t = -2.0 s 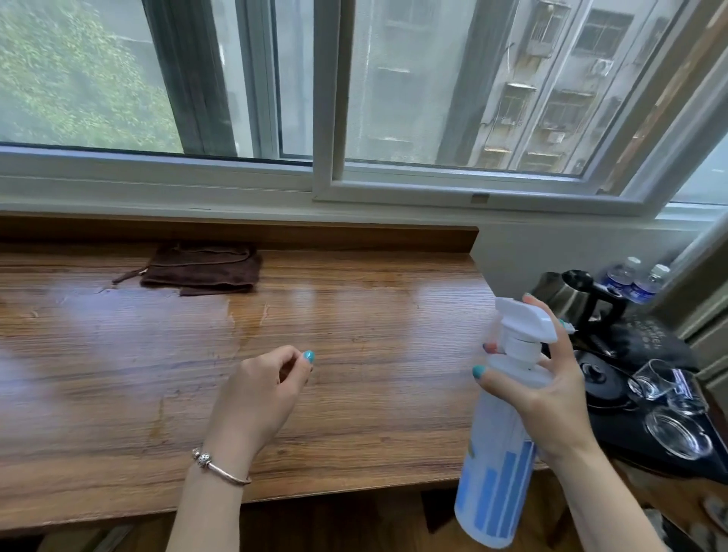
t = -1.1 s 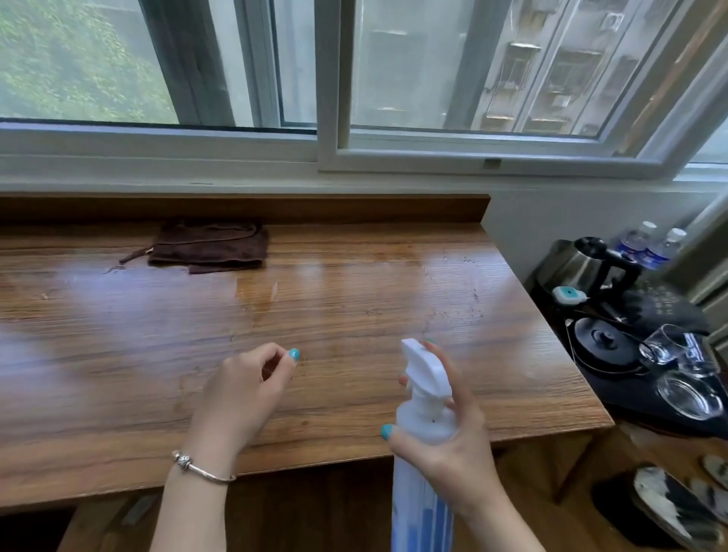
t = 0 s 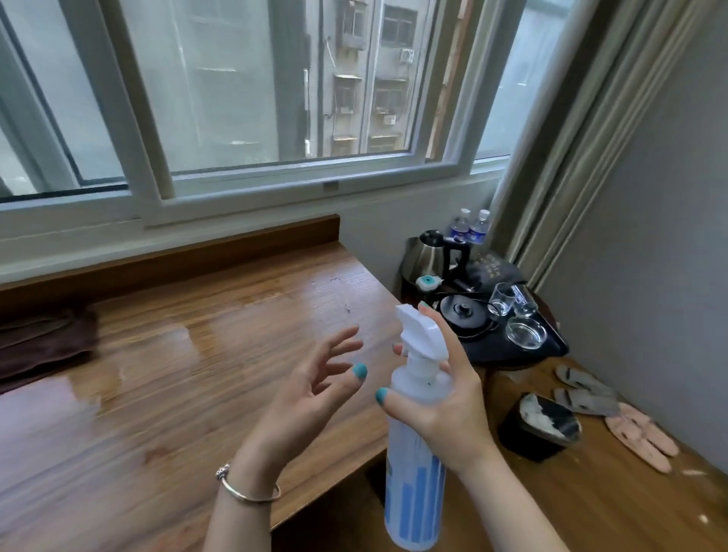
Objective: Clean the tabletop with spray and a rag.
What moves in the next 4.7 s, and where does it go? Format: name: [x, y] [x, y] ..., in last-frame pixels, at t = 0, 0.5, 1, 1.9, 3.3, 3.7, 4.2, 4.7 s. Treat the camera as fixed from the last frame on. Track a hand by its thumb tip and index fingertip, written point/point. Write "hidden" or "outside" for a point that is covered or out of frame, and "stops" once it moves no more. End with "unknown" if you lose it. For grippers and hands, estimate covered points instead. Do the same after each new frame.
white spray bottle with blue label: [416, 432] [593, 307] [600, 277] [505, 194] [461, 215] [456, 227] [452, 226] [462, 216]
left hand: [367, 373]/[362, 325] [619, 350]/[577, 263] [610, 302]/[589, 250] [512, 207]/[508, 175] [469, 215]/[459, 196] [471, 224]/[466, 210] [461, 228]/[457, 209] [459, 212]/[453, 199]
right hand: [378, 397]/[413, 313] [568, 288]/[607, 225] [606, 277]/[641, 221] [506, 199]/[523, 156] [455, 228]/[458, 199] [451, 245]/[453, 226] [454, 244]/[452, 225] [470, 221]/[462, 204]

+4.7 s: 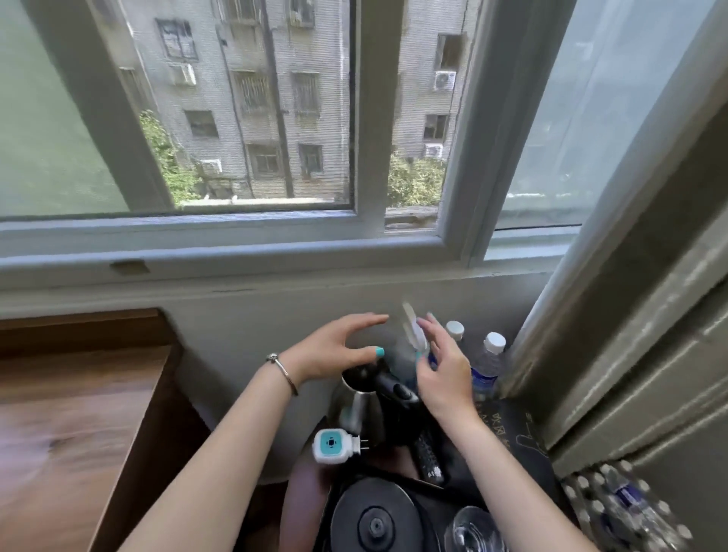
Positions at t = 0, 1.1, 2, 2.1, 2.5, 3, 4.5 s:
left hand: [378, 351]/[386, 316] outside unknown
right hand: [423, 360]/[415, 323] outside outside outside outside outside outside

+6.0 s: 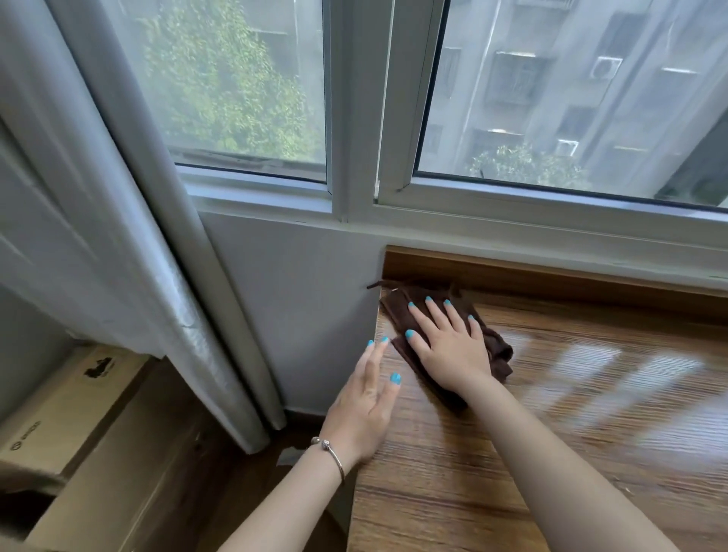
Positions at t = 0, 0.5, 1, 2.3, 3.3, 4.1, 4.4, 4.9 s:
dark brown rag: [446, 341] [443, 350] [402, 362] [389, 455] [464, 515] [502, 481] outside [524, 380]
left hand: [395, 376]/[388, 335] [377, 318]/[389, 299] [354, 308]/[372, 273] [397, 324]/[419, 303] [404, 431]/[415, 389] [457, 372]/[464, 341] [487, 379]/[486, 344] [454, 430]/[445, 386]
right hand: [411, 332]/[411, 305] [406, 333]/[413, 307] [368, 347]/[385, 320] [360, 441]/[378, 402] [400, 491]/[435, 437] [444, 477]/[469, 420] outside/[474, 483] [481, 382]/[480, 344]

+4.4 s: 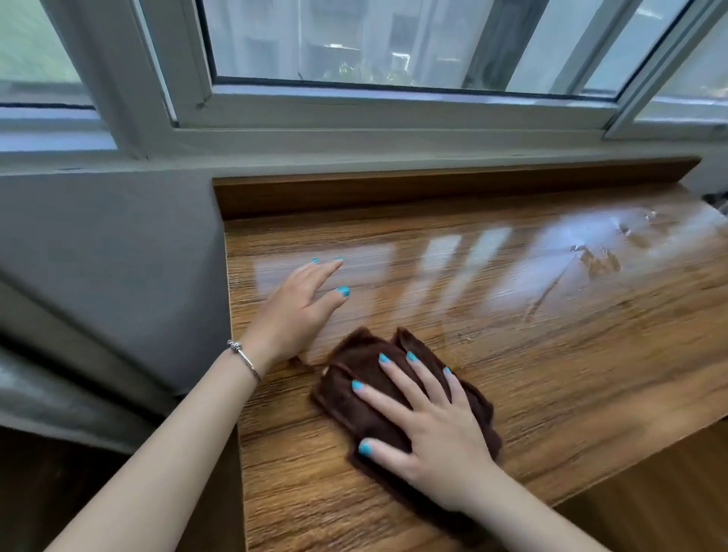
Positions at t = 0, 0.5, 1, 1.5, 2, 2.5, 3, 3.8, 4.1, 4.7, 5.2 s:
dark brown rag: [406, 419] [385, 282] [390, 236] [440, 268] [493, 415] [486, 451] [496, 473] [557, 295] [553, 320] [506, 255] [505, 251]
left hand: [344, 290]/[341, 259] [327, 348]/[310, 311] [377, 355]/[359, 314] [395, 347]/[390, 318] [389, 371]/[385, 341] [387, 356]/[386, 330] [416, 393]/[418, 367] [472, 309]/[465, 282] [473, 287]/[461, 266] [480, 280]/[452, 242] [483, 280]/[456, 251]
right hand: [361, 448]/[354, 385] [347, 296]/[340, 261] [355, 240]/[348, 218] [408, 273]/[396, 247] [464, 442]/[434, 402] [446, 470]/[426, 418] [455, 488]/[438, 431] [524, 289]/[516, 264] [532, 335]/[509, 303] [486, 262]/[469, 239] [483, 255]/[471, 234]

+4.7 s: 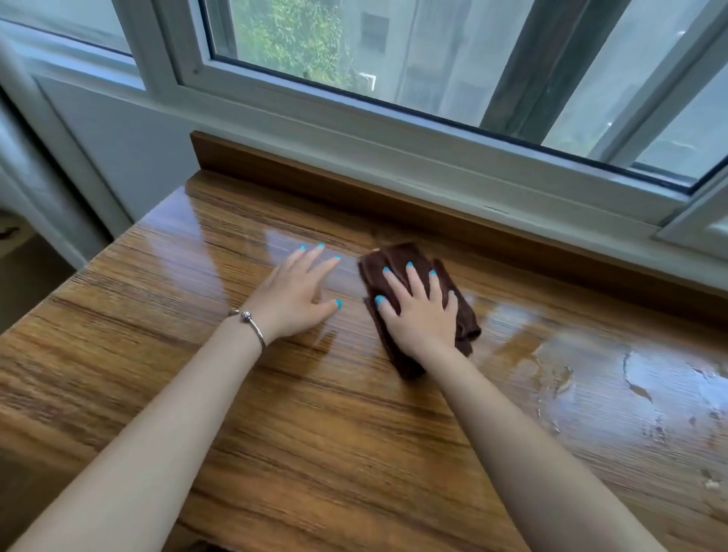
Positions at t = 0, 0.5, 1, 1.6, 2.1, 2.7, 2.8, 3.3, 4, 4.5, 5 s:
dark brown rag: [417, 305] [423, 302] [428, 286] [435, 332] [424, 406] [415, 424] [389, 479] [473, 421] [506, 372] [538, 381] [532, 384]
left hand: [338, 301]/[336, 252] [334, 300]/[334, 262] [316, 316]/[316, 279] [325, 345]/[334, 300] [301, 390]/[317, 334] [320, 409]/[341, 355] [334, 409]/[354, 354] [391, 379]/[402, 329] [456, 368]/[454, 320] [475, 325]/[473, 285] [461, 296]/[464, 261]
right hand: [381, 297]/[389, 270] [385, 290]/[396, 268] [392, 279]/[401, 258] [393, 323]/[407, 299] [385, 385]/[402, 353] [371, 401]/[390, 367] [340, 461]/[355, 413] [437, 411]/[436, 372] [472, 373]/[459, 339] [513, 386]/[490, 351] [506, 399]/[486, 357]

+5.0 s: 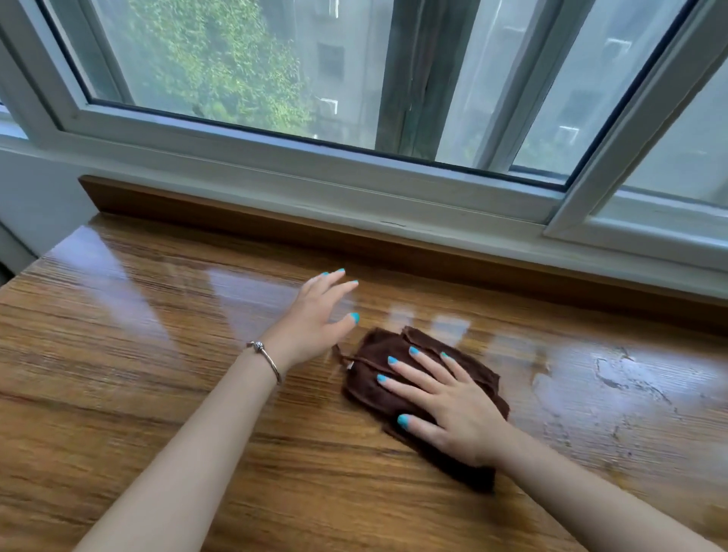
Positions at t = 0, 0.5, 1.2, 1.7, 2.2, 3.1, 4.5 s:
dark brown rag: [427, 398] [420, 359] [432, 369] [468, 350] outside [518, 457] [538, 333]
left hand: [352, 316]/[355, 280] [353, 319]/[358, 285] [357, 352]/[366, 319] [364, 391]/[373, 356] [385, 485]/[393, 435] [461, 499]/[459, 441] [477, 329]/[481, 298]
right hand: [401, 418]/[383, 376] [390, 361]/[382, 329] [398, 364]/[398, 332] [438, 340]/[436, 314] outside [478, 460]/[466, 417] [518, 331]/[502, 307]

